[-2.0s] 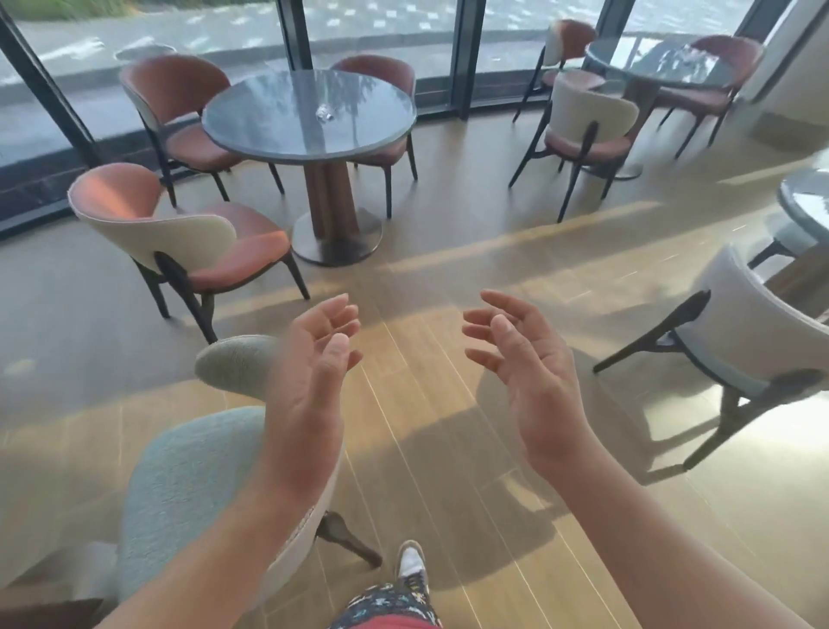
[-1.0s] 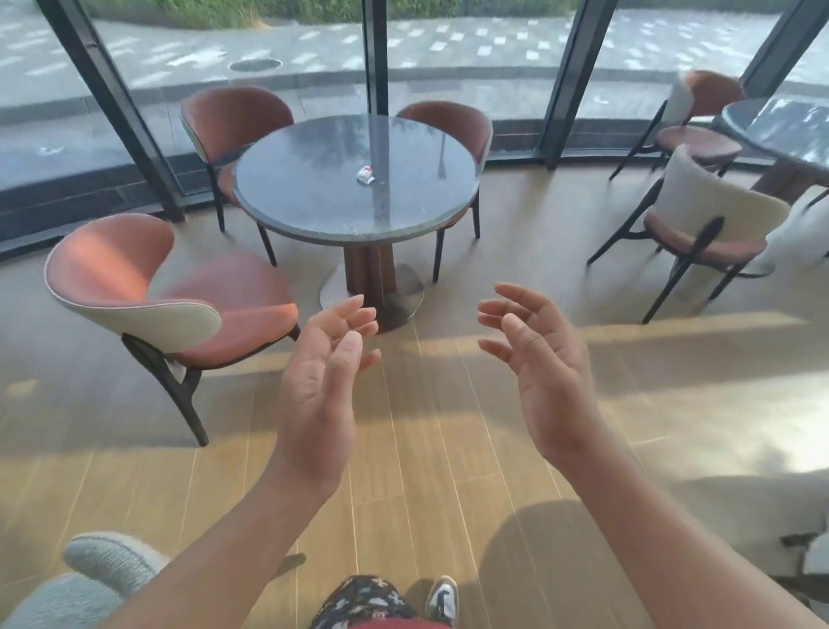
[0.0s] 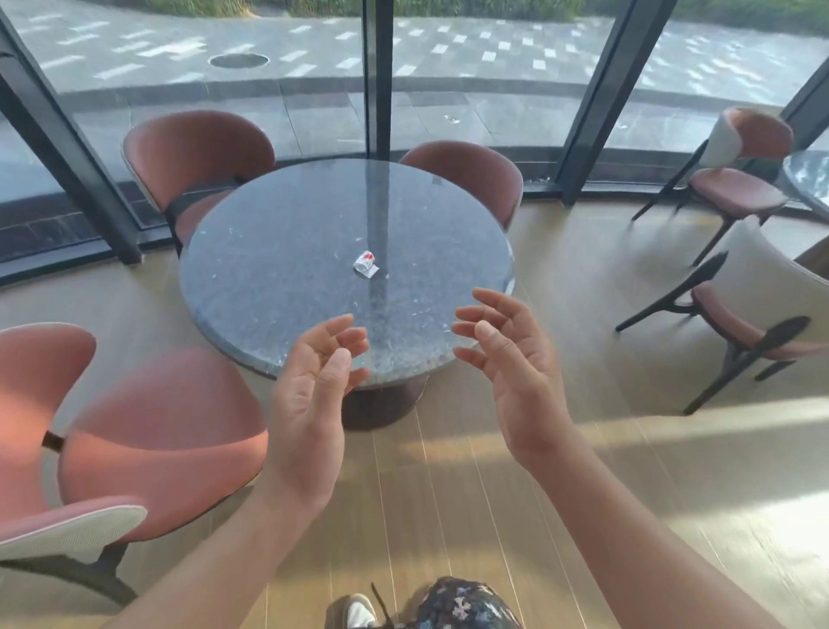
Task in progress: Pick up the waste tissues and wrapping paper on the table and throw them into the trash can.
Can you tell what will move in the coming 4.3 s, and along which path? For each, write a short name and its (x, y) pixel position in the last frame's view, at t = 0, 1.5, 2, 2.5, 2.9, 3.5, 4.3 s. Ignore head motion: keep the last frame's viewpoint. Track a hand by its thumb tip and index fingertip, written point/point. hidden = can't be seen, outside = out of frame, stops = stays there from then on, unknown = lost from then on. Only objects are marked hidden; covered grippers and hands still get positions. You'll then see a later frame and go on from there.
red and white wrapper: (367, 265) (367, 265) (362, 259) (354, 213) (235, 258) outside hidden
left hand: (341, 352)/(352, 320) (323, 211)/(319, 208) (318, 207)/(312, 207) (306, 207)/(297, 206) (197, 280)/(180, 280) outside unknown
right hand: (479, 326)/(475, 295) (371, 273)/(348, 258) (369, 263)/(368, 260) (351, 221)/(345, 216) (241, 273)/(223, 264) outside unknown

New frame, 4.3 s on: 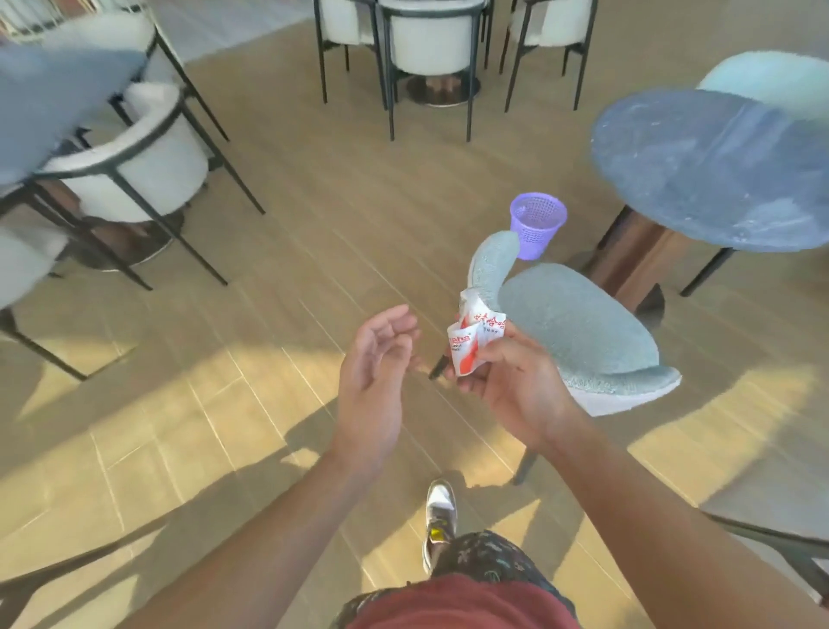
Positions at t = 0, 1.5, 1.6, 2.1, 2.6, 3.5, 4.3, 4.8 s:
red and white wrapper: (474, 335) (467, 126) (478, 124) (524, 107) (550, 105) (538, 227) (539, 250) (539, 250)
left hand: (402, 337)/(406, 311) (411, 40)/(419, 37) (428, 32)/(436, 29) (486, 2)/(493, 1) outside (528, 135)/(534, 135) (515, 159)/(520, 160) (535, 130)/(540, 128)
right hand: (473, 358)/(453, 331) (443, 72)/(446, 67) (459, 71)/(459, 64) (508, 44)/(508, 33) (536, 25)/(542, 15) (536, 169)/(542, 164) (544, 195)/(540, 195) (556, 146)/(557, 151)

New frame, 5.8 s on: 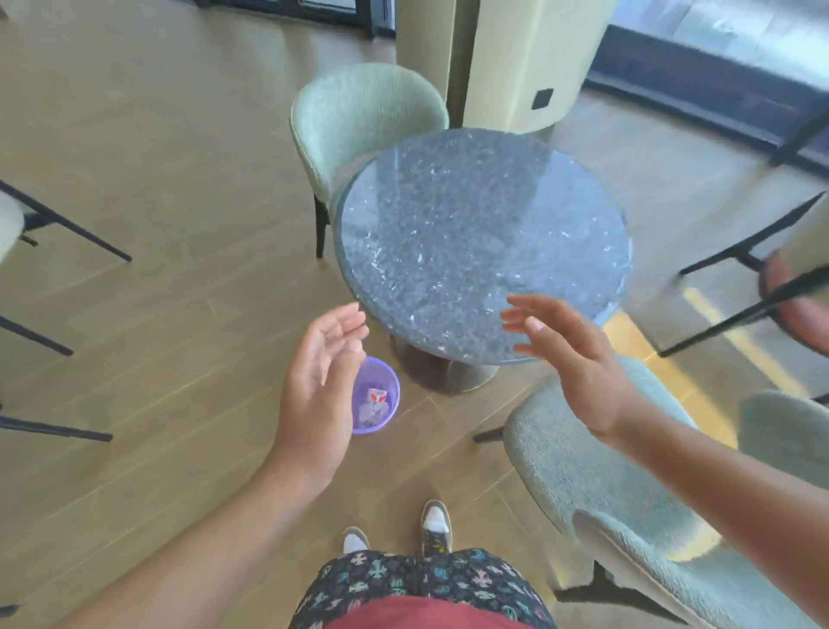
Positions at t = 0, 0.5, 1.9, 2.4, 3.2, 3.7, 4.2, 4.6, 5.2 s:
left hand: (357, 340)/(360, 308) (497, 368)/(515, 338) unknown
right hand: (528, 319)/(508, 303) (643, 397)/(641, 371) unknown

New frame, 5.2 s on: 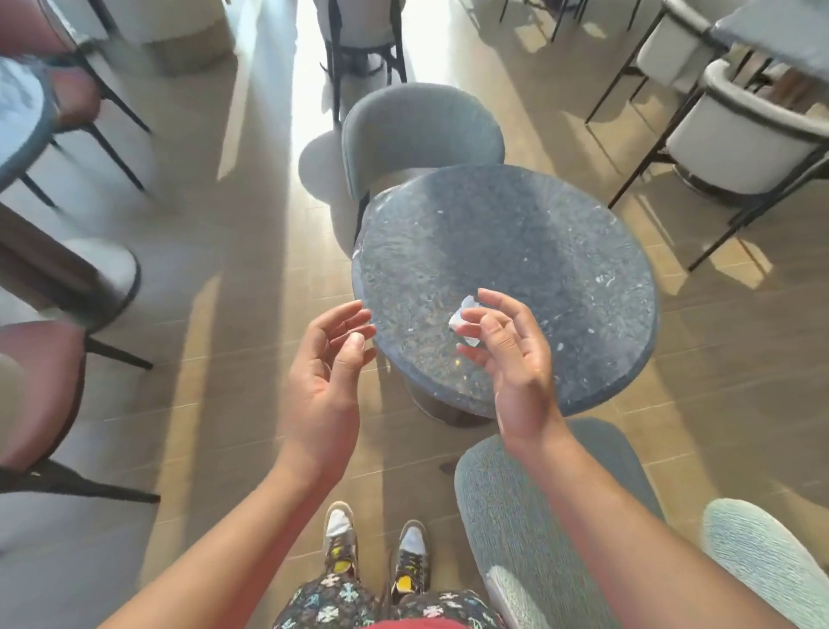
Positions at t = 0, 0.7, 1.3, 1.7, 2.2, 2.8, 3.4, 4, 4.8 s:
crumpled white tissue: (465, 319) (461, 312) (464, 314) (541, 307) (748, 575) hidden hidden hidden hidden
left hand: (358, 335)/(361, 306) (382, 260)/(390, 248) (374, 250)/(382, 244) (429, 248)/(441, 242) (636, 421)/(667, 429) outside unknown
right hand: (484, 318)/(477, 297) (454, 314)/(465, 296) (462, 315)/(457, 306) (544, 303)/(545, 285) (771, 585)/(770, 566) unknown

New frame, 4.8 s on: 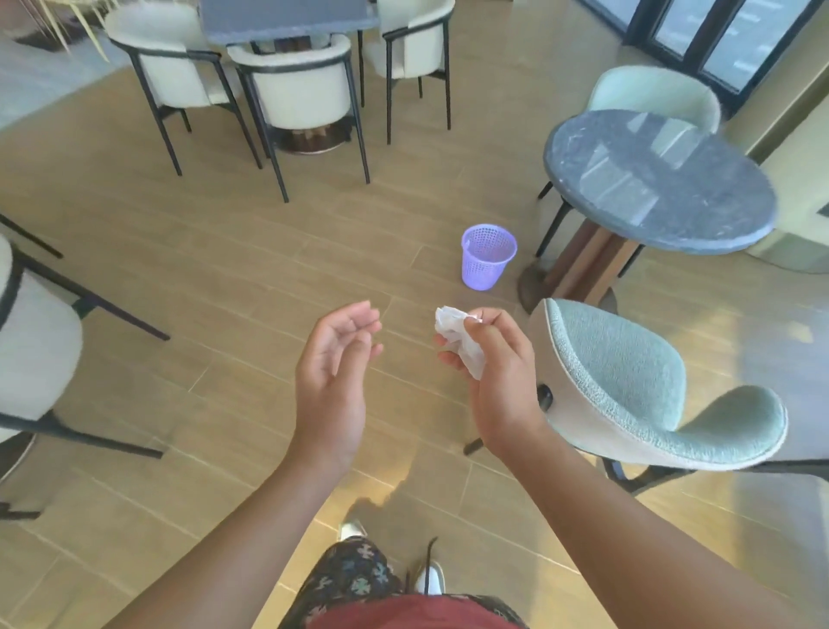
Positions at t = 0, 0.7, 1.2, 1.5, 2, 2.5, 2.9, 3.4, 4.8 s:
crumpled white tissue: (460, 337) (435, 48) (504, 10) (519, 10) (506, 69) (497, 143) (482, 204) (479, 200) hidden
left hand: (362, 333)/(368, 309) (391, 118)/(399, 110) (454, 72)/(457, 64) (472, 57)/(475, 51) (474, 98)/(477, 96) (473, 157)/(475, 158) (468, 188)/(470, 188) (467, 195)/(470, 193) outside
right hand: (467, 323)/(463, 327) (467, 129)/(466, 131) (516, 85)/(513, 87) (529, 80)/(525, 81) (516, 122)/(514, 121) (504, 180)/(502, 178) (487, 225)/(488, 229) (490, 216)/(489, 217) outside

